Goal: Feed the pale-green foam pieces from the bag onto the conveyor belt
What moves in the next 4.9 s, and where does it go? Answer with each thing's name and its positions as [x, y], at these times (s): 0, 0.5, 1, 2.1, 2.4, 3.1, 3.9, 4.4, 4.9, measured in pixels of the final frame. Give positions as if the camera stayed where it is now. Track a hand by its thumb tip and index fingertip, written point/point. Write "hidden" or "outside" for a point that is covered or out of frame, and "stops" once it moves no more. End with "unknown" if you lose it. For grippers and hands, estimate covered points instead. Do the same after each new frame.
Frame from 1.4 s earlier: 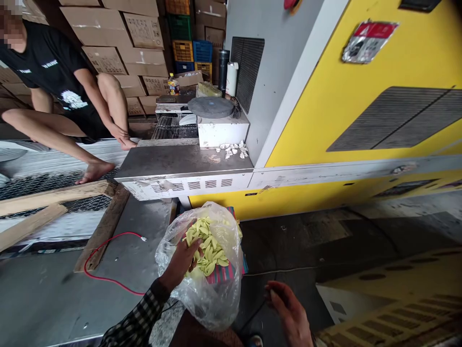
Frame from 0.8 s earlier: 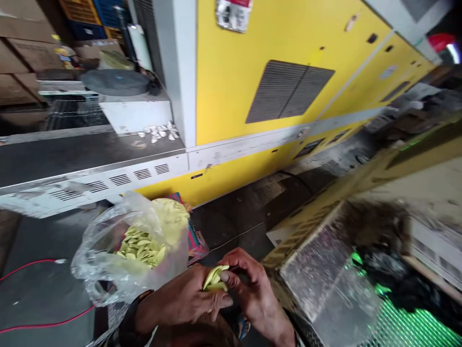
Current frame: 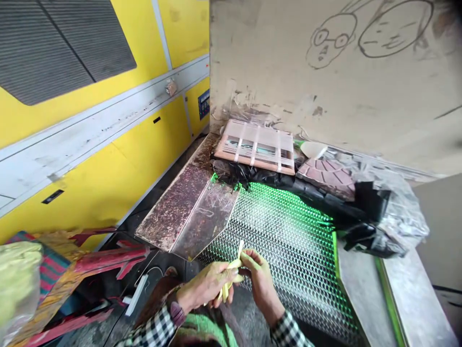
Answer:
handful of pale-green foam pieces: [230, 277] [239, 268] [238, 266] [240, 252] [241, 253] [238, 250] [236, 254] [232, 251] [243, 251]
pale-green foam piece: [240, 250] [270, 242] [280, 193] [280, 193] [280, 193] hidden hidden hidden hidden
pale-green foam piece: hidden hidden [267, 242] [270, 205] [270, 205] hidden hidden hidden hidden
pale-green foam piece: hidden hidden hidden hidden [261, 239] [266, 209] hidden hidden hidden
pale-green foam piece: hidden hidden hidden hidden hidden [258, 245] [267, 211] [264, 234] [268, 216]
left hand: [242, 270]/[240, 284] [249, 261]/[245, 274] [248, 250]/[245, 264] [242, 236]/[244, 248] [244, 238]/[247, 245] [240, 237]/[242, 234] [245, 240]/[244, 246] [242, 239]/[239, 244] [255, 242]/[252, 244]
right hand: [243, 251]/[242, 260] [276, 250]/[272, 245] [266, 238]/[265, 240] [252, 251]/[252, 259] [257, 247]/[255, 245] [248, 264]/[245, 265] [271, 216]/[268, 209] [264, 228]/[264, 228] [259, 243]/[256, 250]

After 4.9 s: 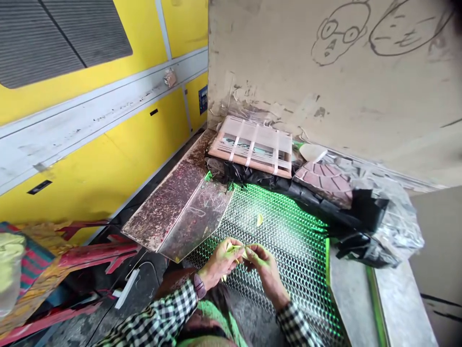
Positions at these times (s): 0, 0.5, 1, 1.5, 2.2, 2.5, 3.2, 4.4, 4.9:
handful of pale-green foam pieces: [230, 254] [226, 250] [219, 258] [229, 264] [231, 269] [231, 273] [227, 269] [223, 271] [221, 272]
pale-green foam piece: [243, 254] [259, 226] [260, 215] [260, 215] [260, 215] hidden hidden hidden hidden
pale-green foam piece: hidden hidden hidden [245, 265] [259, 243] [259, 243] [259, 243] hidden hidden
pale-green foam piece: hidden hidden hidden hidden [242, 265] [251, 255] [260, 222] hidden hidden
pale-green foam piece: hidden hidden hidden hidden hidden hidden [241, 264] [259, 239] [259, 239]
left hand: [244, 247]/[241, 247] [237, 242]/[233, 246] [225, 246]/[224, 255] [242, 250]/[239, 256] [241, 258]/[238, 262] [241, 277]/[239, 262] [236, 261]/[235, 264] [230, 255]/[232, 258] [224, 249]/[228, 251]
right hand: [247, 248]/[244, 254] [253, 219]/[252, 222] [259, 219]/[256, 219] [246, 258]/[241, 258] [249, 261]/[245, 265] [247, 266]/[244, 261] [252, 264]/[252, 267] [254, 271]/[250, 267] [248, 284]/[243, 278]

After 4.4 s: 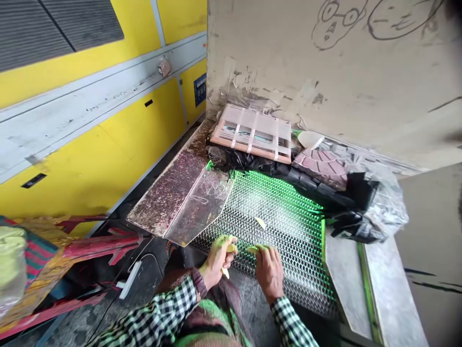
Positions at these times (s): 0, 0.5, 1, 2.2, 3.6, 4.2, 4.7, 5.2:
clear plastic bag of foam pieces: [12, 262] [12, 262] [12, 262] [12, 262] [12, 262] [12, 262] [12, 262] outside
pale-green foam piece: [252, 249] [249, 251] [255, 226] [255, 226] hidden hidden hidden hidden
pale-green foam piece: hidden hidden [249, 253] [264, 204] hidden hidden hidden hidden
pale-green foam piece: hidden hidden hidden hidden [247, 252] [255, 230] hidden hidden
left hand: [235, 237]/[236, 241] [228, 233]/[232, 234] [229, 230]/[230, 231] [234, 242]/[236, 240] [230, 232]/[235, 232] [152, 256]/[160, 252] unknown
right hand: [258, 251]/[253, 248] [252, 262]/[247, 258] [256, 254]/[254, 263] [252, 259]/[250, 252] [250, 251]/[249, 252] [230, 248]/[229, 243] unknown

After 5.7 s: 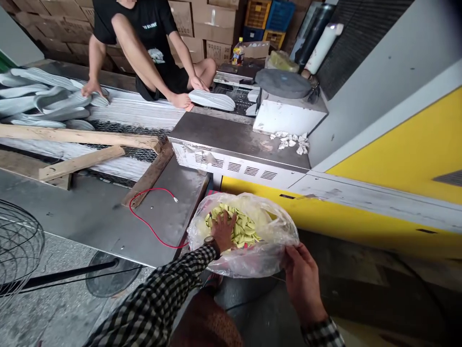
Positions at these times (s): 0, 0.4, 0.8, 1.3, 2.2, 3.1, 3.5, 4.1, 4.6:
clear plastic bag of foam pieces: [242, 234] [240, 235] [239, 234] [237, 234] [305, 308] stops
handful of pale-green foam pieces: hidden hidden [227, 231] [226, 230] outside hidden hidden hidden hidden
left hand: [236, 246]/[235, 214] [235, 220]/[233, 213] [228, 218]/[233, 221] [228, 218]/[235, 222] outside unknown
right hand: [286, 243]/[289, 244] [288, 242]/[290, 242] [289, 240]/[291, 239] [289, 236]/[288, 235] outside unknown

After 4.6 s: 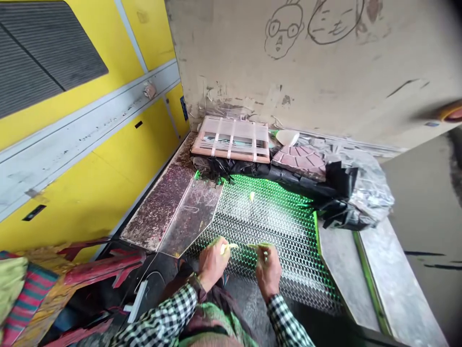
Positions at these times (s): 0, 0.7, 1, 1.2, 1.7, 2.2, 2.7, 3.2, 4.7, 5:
handful of pale-green foam pieces: [225, 250] [235, 261] [228, 257] [225, 256] [229, 252] [231, 256] [230, 246] [231, 256] [226, 267] [223, 270]
pale-green foam piece: [256, 246] [267, 224] [267, 224] [267, 224] [267, 224] hidden hidden hidden hidden hidden
pale-green foam piece: [231, 246] [245, 218] [245, 218] [245, 218] [245, 218] hidden hidden hidden hidden hidden
pale-green foam piece: hidden hidden [241, 253] [240, 254] [254, 239] [254, 239] [254, 239] [254, 239] hidden hidden
pale-green foam piece: hidden hidden hidden hidden hidden [244, 245] [255, 255] [238, 218] hidden hidden
pale-green foam piece: hidden hidden hidden hidden hidden hidden hidden [239, 263] [223, 202] [223, 202]
left hand: [230, 247]/[230, 249] [241, 266]/[241, 253] [238, 252]/[235, 253] [235, 247]/[232, 250] [230, 242]/[229, 236] [237, 242]/[234, 242] [233, 243]/[231, 245] [241, 252]/[239, 256] [234, 244]/[235, 254] [232, 246]/[236, 256]
right hand: [258, 248]/[256, 249] [239, 258]/[238, 261] [248, 248]/[247, 251] [250, 248]/[248, 251] [242, 260]/[239, 257] [245, 250]/[247, 255] [258, 256]/[259, 262] [255, 262]/[253, 264] [231, 263]/[229, 259] [232, 263]/[227, 260]

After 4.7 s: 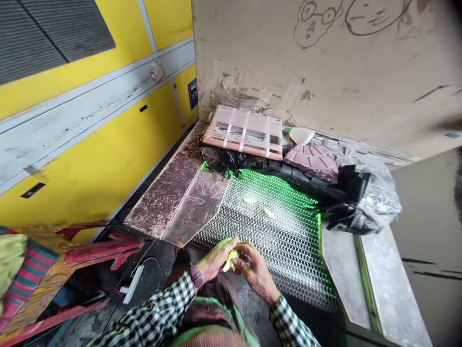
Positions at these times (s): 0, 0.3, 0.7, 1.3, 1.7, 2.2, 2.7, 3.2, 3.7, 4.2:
handful of pale-green foam pieces: [231, 259] [228, 262] [229, 260] [235, 251] [235, 252] [233, 241] [230, 239] [230, 246] [232, 244] [235, 245]
pale-green foam piece: hidden hidden [242, 247] [261, 219] [261, 219] [261, 219] hidden hidden hidden hidden
pale-green foam piece: hidden hidden hidden hidden [250, 238] [258, 216] [258, 216] [258, 216] hidden hidden
pale-green foam piece: hidden hidden hidden hidden hidden [239, 246] [254, 224] [254, 224] [254, 224] hidden
pale-green foam piece: hidden hidden hidden hidden hidden hidden [241, 246] [251, 233] stops
pale-green foam piece: hidden hidden hidden hidden hidden hidden hidden hidden [239, 239] [254, 225]
left hand: [241, 238]/[241, 248] [240, 239]/[241, 249] [239, 244]/[242, 249] [239, 241]/[242, 238] [239, 242]/[235, 236] [238, 233]/[234, 228] [237, 231]/[235, 228] [235, 236]/[236, 231] [236, 236]/[237, 231] [236, 232]/[240, 232]
right hand: [237, 257]/[234, 252] [237, 257]/[232, 252] [248, 249]/[246, 249] [241, 251]/[239, 250] [254, 243]/[253, 243] [244, 246]/[244, 250] [243, 244]/[243, 250] [243, 251]/[240, 245] [241, 243]/[239, 245] [237, 253]/[233, 248]

